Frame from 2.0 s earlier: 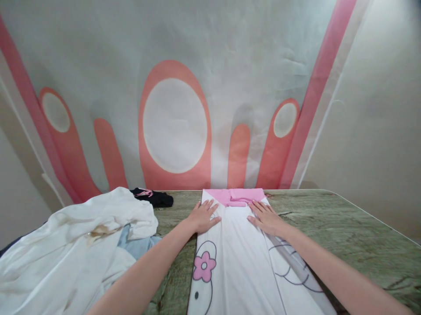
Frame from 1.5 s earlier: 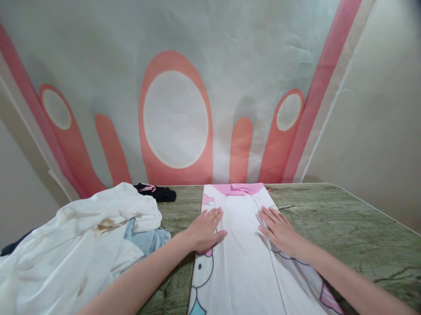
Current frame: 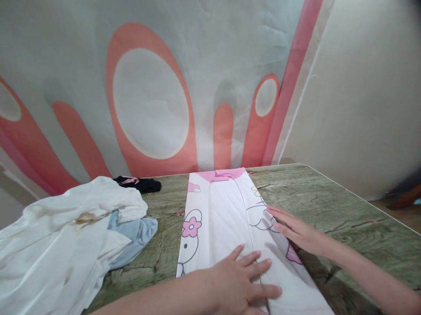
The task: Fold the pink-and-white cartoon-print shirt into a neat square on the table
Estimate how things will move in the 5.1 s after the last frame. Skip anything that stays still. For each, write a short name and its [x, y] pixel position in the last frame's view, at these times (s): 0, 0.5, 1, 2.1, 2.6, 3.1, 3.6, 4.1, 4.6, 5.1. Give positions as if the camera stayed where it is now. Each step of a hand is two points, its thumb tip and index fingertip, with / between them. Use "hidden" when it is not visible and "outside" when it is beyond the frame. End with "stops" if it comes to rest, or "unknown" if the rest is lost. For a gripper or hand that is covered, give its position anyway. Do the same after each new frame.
pink-and-white cartoon-print shirt: [227, 219] [224, 217] [225, 226] [225, 216] [227, 220] [224, 208] [223, 211] [225, 212] [224, 209] [225, 209]
left hand: outside/[284, 294] [206, 224]/[208, 209] outside/[211, 277] [206, 239]/[209, 215] [205, 228]/[207, 208] [207, 208]/[207, 194] [209, 223]/[210, 205] [215, 217]/[217, 203] [216, 218]/[218, 202] [208, 215]/[208, 199]
right hand: [276, 227]/[266, 212] [237, 224]/[232, 207] outside/[242, 275] [245, 221]/[238, 204] [246, 219]/[243, 201] [238, 199]/[237, 187] [278, 314]/[253, 269] [223, 291]/[217, 289] [222, 283]/[220, 289] [245, 205]/[243, 193]

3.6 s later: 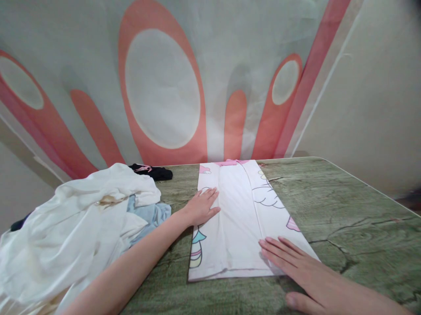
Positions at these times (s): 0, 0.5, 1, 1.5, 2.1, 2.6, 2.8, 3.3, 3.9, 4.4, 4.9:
pink-and-white cartoon-print shirt: [236, 199] [238, 201] [237, 198] [236, 198] [236, 189] stops
left hand: [221, 210]/[221, 194] [227, 205]/[228, 192] [228, 206]/[229, 191] [219, 203]/[219, 188] [223, 191]/[221, 179] [224, 194]/[224, 182] unknown
right hand: [291, 297]/[266, 255] [236, 272]/[230, 270] [236, 265]/[233, 270] [257, 195]/[255, 184] [257, 185]/[256, 176] [241, 230]/[240, 229] [244, 238]/[243, 234] [244, 235]/[241, 237] [246, 235]/[246, 239] [249, 228]/[243, 222] [263, 210]/[259, 194]

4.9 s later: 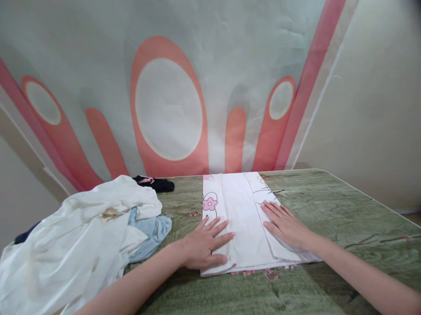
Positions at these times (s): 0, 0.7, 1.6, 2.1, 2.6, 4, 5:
pink-and-white cartoon-print shirt: [239, 203] [242, 210] [242, 214] [240, 221] [241, 225] [239, 227] [241, 225]
left hand: [228, 260]/[236, 233] [227, 250]/[226, 223] [227, 219]/[222, 202] [227, 238]/[221, 216] [222, 221]/[217, 204] [219, 198]/[213, 187] [240, 189]/[240, 184]
right hand: [266, 225]/[261, 207] [271, 238]/[265, 216] [259, 212]/[258, 198] unknown

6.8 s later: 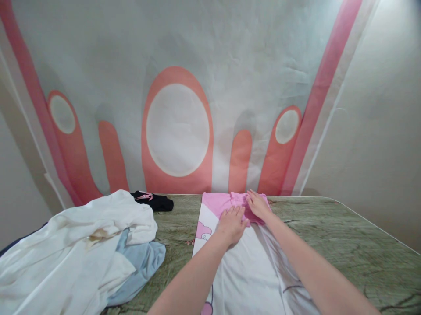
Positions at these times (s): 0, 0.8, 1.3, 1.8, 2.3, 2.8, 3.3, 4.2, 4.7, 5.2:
pink-and-white cartoon-print shirt: [246, 261] [249, 259] [244, 262] [239, 265] [279, 274] [275, 270] [269, 255] [268, 263] [261, 257] [266, 254]
left hand: [248, 220]/[246, 210] [251, 226]/[244, 212] [244, 215]/[245, 209] [230, 208]/[227, 201] [228, 239]/[211, 229] [234, 234]/[231, 219] [230, 223]/[226, 209] [211, 232]/[208, 218] stops
right hand: [247, 198]/[246, 193] [258, 200]/[263, 195] [263, 312]/[254, 282] unknown

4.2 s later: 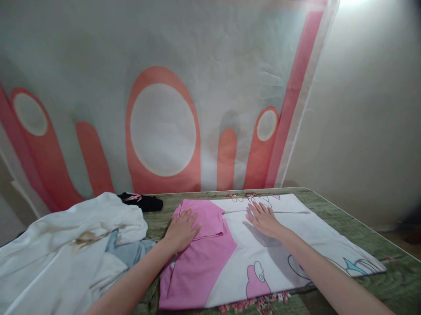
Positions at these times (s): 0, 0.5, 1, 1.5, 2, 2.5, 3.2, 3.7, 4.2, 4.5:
pink-and-white cartoon-print shirt: [250, 247] [244, 242] [248, 240] [244, 241] [244, 236] [243, 235] [244, 239] [250, 238] [236, 239] [238, 236]
left hand: [200, 227]/[198, 215] [202, 230]/[198, 215] [201, 229]/[198, 214] [200, 228]/[198, 213] [203, 237]/[202, 222] [204, 246]/[203, 227] [203, 249]/[201, 229] [218, 288]/[218, 255] [175, 229]/[177, 225] [171, 204]/[174, 203]
right hand: [248, 217]/[249, 206] [224, 220]/[226, 208] [262, 218]/[266, 207] [262, 213]/[267, 205] [253, 216]/[255, 206] [294, 211]/[301, 205] [244, 222]/[245, 210] [215, 220]/[214, 209] [185, 206]/[185, 199] [183, 200]/[189, 199]

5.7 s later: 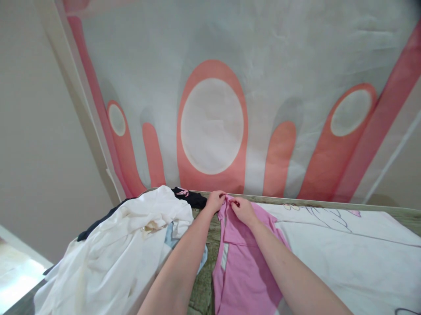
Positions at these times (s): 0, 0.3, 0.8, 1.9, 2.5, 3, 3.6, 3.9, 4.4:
pink-and-white cartoon-print shirt: [312, 260] [313, 259] [312, 263] [320, 268] [320, 266] [313, 259] [320, 267] [324, 266] [324, 266]
left hand: [225, 196]/[228, 196] [224, 196]/[227, 195] [225, 198]/[227, 195] [225, 200]/[221, 203] [223, 200]/[222, 199] [225, 199]/[227, 198] [245, 228]/[246, 214] [237, 234]/[235, 218] [243, 243]/[242, 223]
right hand: [233, 203]/[229, 203] [230, 209]/[228, 208] [232, 245]/[229, 235] [232, 240]/[231, 242] [233, 236]/[231, 240] [256, 209]/[255, 202] [261, 214]/[265, 203] [270, 224]/[269, 213] [268, 230]/[268, 214]

